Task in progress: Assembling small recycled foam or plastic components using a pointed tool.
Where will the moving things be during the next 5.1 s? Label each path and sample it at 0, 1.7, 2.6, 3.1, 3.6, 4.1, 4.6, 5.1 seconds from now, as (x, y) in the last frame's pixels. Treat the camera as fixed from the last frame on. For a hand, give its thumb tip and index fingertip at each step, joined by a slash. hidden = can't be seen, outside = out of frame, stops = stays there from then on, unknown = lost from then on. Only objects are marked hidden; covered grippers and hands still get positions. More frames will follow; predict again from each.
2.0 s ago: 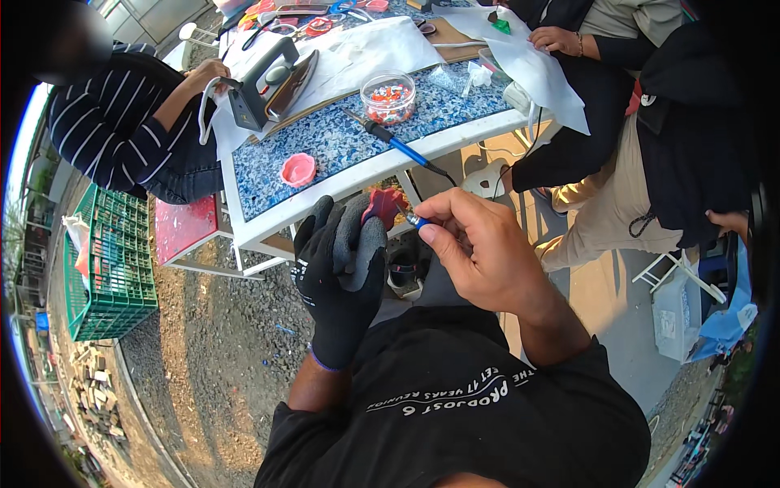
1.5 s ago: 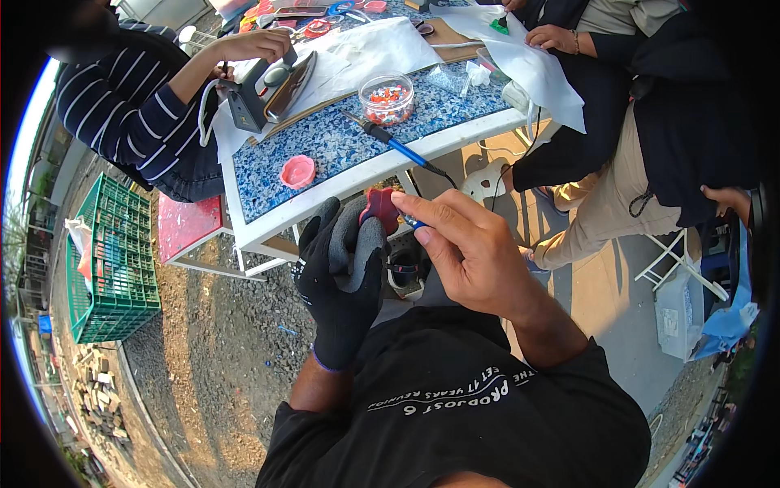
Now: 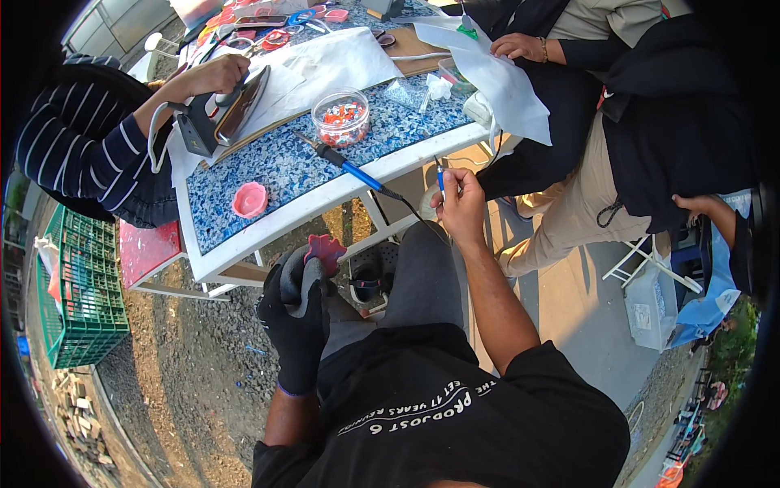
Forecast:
pink-red flower-shaped plastic charm: (324, 253) (340, 242) (340, 244) (338, 244) (339, 244) (336, 242) (340, 252) (348, 257)
blue-handled craft knife: (440, 178) (375, 250) (382, 252) (380, 255) (372, 257) (380, 255) (391, 249) (385, 245)
left hand: (309, 263)/(307, 248) (321, 263)/(311, 237) (321, 265)/(310, 239) (330, 267)/(313, 240) (331, 269)/(312, 242) (315, 263)/(307, 240) (317, 261)/(323, 251) (328, 267)/(324, 249)
right hand: (446, 172)/(441, 177) (382, 258)/(381, 246) (380, 255)/(381, 239) (376, 259)/(378, 243) (373, 262)/(371, 246) (378, 257)/(378, 242) (404, 254)/(396, 239) (410, 257)/(391, 248)

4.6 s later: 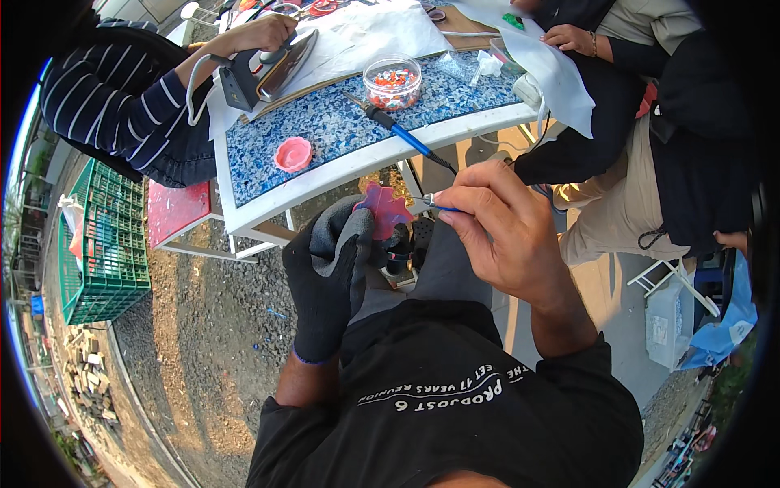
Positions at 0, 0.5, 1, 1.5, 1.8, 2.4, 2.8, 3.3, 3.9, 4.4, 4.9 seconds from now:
pink-red flower-shaped plastic charm: (386, 210) (393, 216) (388, 219) (389, 214) (361, 229) (341, 238) (342, 237) (342, 235) (348, 235) (344, 234) (346, 228)
blue-handled craft knife: (444, 206) (437, 202) (431, 197) (431, 193) (483, 112) (464, 92) stops
left hand: (361, 216)/(368, 208) (372, 223)/(368, 206) (368, 223)/(369, 212) (368, 221)/(367, 208) (343, 236)/(348, 227) (323, 241)/(333, 236) (325, 240)/(334, 235) (325, 240)/(334, 233) (330, 240)/(339, 233) (326, 240)/(334, 230) (328, 235)/(336, 224)
right hand: (452, 217)/(447, 199) (457, 220)/(441, 208) (456, 217)/(441, 203) (448, 208)/(438, 194) (485, 117)/(475, 105) (497, 84)/(491, 81) (473, 79)/(480, 75) (480, 78)/(481, 76) (484, 74)/(477, 70) (474, 78)/(477, 74) (487, 50)/(488, 53)

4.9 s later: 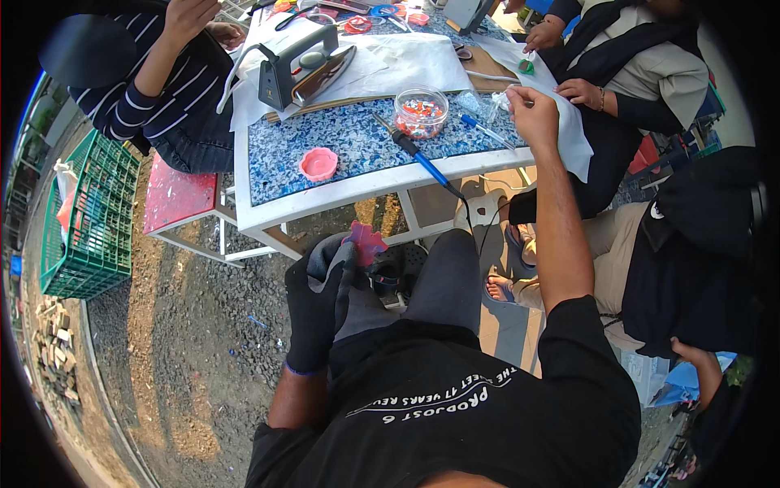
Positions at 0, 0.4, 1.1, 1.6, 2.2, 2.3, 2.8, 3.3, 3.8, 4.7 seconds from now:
pink-red flower-shaped plastic charm: (364, 243) (405, 228) (431, 238) (432, 240) (434, 239) (432, 239) (435, 240) (421, 236) (399, 251) (420, 239)
small silver ball chain: hidden (496, 146) (468, 222) (466, 221) (466, 216) (460, 217) (447, 223) (461, 213) (457, 213) (433, 233)
left hand: (347, 247)/(353, 238) (387, 236)/(392, 225) (414, 239)/(418, 235) (417, 240)/(418, 236) (418, 239)/(419, 236) (417, 240)/(418, 236) (419, 240)/(420, 239) (406, 235)/(410, 234) (383, 249)/(391, 248) (415, 252)/(409, 237)
right hand: (508, 94)/(507, 96) (511, 141)/(497, 141) (464, 229)/(460, 222) (461, 229)/(458, 223) (463, 221)/(459, 212) (462, 224)/(458, 214) (459, 223)/(455, 215) (472, 211)/(469, 207) (463, 218)/(457, 227) (442, 240)/(446, 236)

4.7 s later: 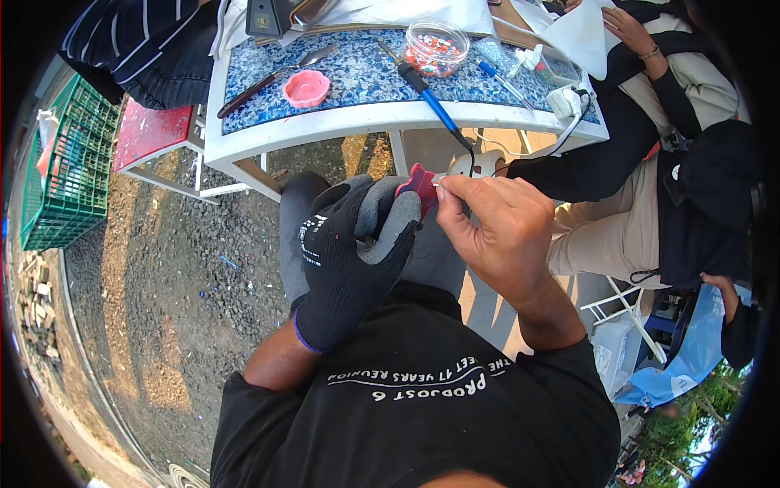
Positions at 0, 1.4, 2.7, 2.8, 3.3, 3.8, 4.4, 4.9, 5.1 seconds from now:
pink-red flower-shaped plastic charm: (419, 189) (427, 200) (448, 233) (451, 235) (453, 232) (452, 232) (432, 225) (451, 239) (468, 246)
small silver ball chain: (436, 184) (446, 192) (465, 227) (467, 229) (465, 227) (464, 226) (458, 215) (470, 232) (482, 242)
left hand: (411, 203)/(406, 185) (434, 226)/(423, 195) (428, 258)/(435, 219) (428, 260)/(437, 221) (425, 257)/(434, 218) (431, 258)/(431, 220) (428, 255)/(426, 219) (434, 259)/(444, 223) (426, 258)/(448, 229)
right hand: (445, 194)/(452, 189) (448, 204)/(452, 182) (456, 236)/(469, 233) (457, 239)/(470, 236) (465, 245)/(478, 224) (459, 239)/(488, 222) (449, 224)/(463, 217) (457, 245)/(474, 238) (465, 259)/(494, 248)

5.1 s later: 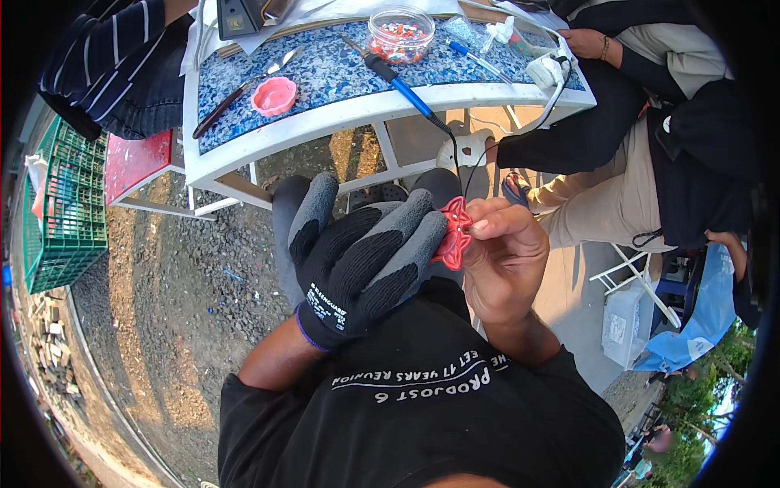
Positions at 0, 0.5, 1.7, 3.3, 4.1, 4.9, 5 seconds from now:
pink-red flower-shaped plastic charm: (453, 233) (460, 233) (444, 235) (403, 216) (394, 207) (405, 237) (404, 239)
small silver ball chain: (466, 228) (469, 230) (446, 227) (412, 215) (405, 196) (397, 214) (393, 215)
left hand: (412, 251)/(428, 219) (410, 260)/(439, 222) (413, 256)/(429, 222) (397, 225)/(395, 207) (396, 223)/(389, 201) (393, 274)/(402, 227) (394, 275)/(405, 225)
right hand: (450, 248)/(478, 233) (459, 248)/(493, 233) (438, 233)/(450, 218) (423, 228)/(421, 218) (415, 197)/(417, 196) (412, 222)/(415, 217) (411, 224)/(415, 220)

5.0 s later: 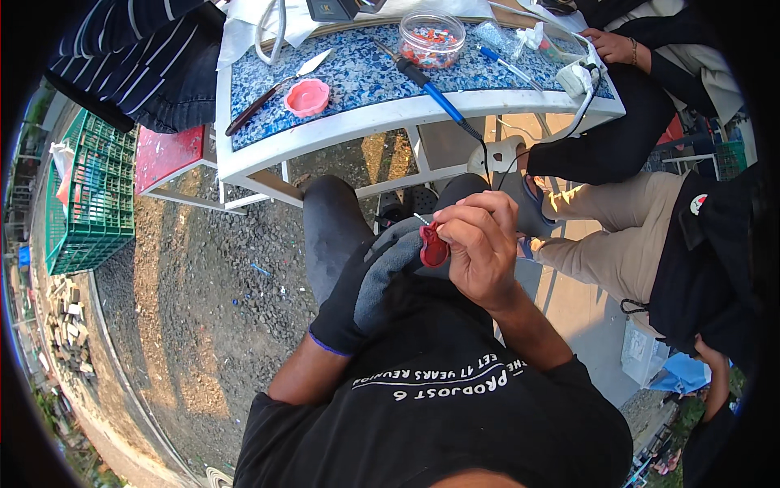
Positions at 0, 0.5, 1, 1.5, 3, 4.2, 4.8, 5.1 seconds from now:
pink-red flower-shaped plastic charm: (433, 245) (431, 249) (429, 245) (426, 240) (414, 254) (410, 285) (410, 295) (409, 297)
small silver ball chain: (423, 221) (425, 217) (424, 221) (420, 218) (414, 240) (408, 263) (403, 265) (402, 264)
left hand: (421, 280)/(435, 232) (418, 272)/(427, 229) (424, 243)/(430, 222) (428, 245)/(430, 222) (420, 266)/(417, 237) (400, 276)/(410, 245) (402, 286)/(410, 263) (403, 286)/(410, 258)
right hand: (440, 231)/(444, 227) (443, 236)/(439, 232) (437, 228)/(442, 225) (437, 230)/(441, 228) (433, 235)/(436, 232) (418, 259)/(425, 248) (411, 265)/(413, 250) (409, 265)/(410, 257)

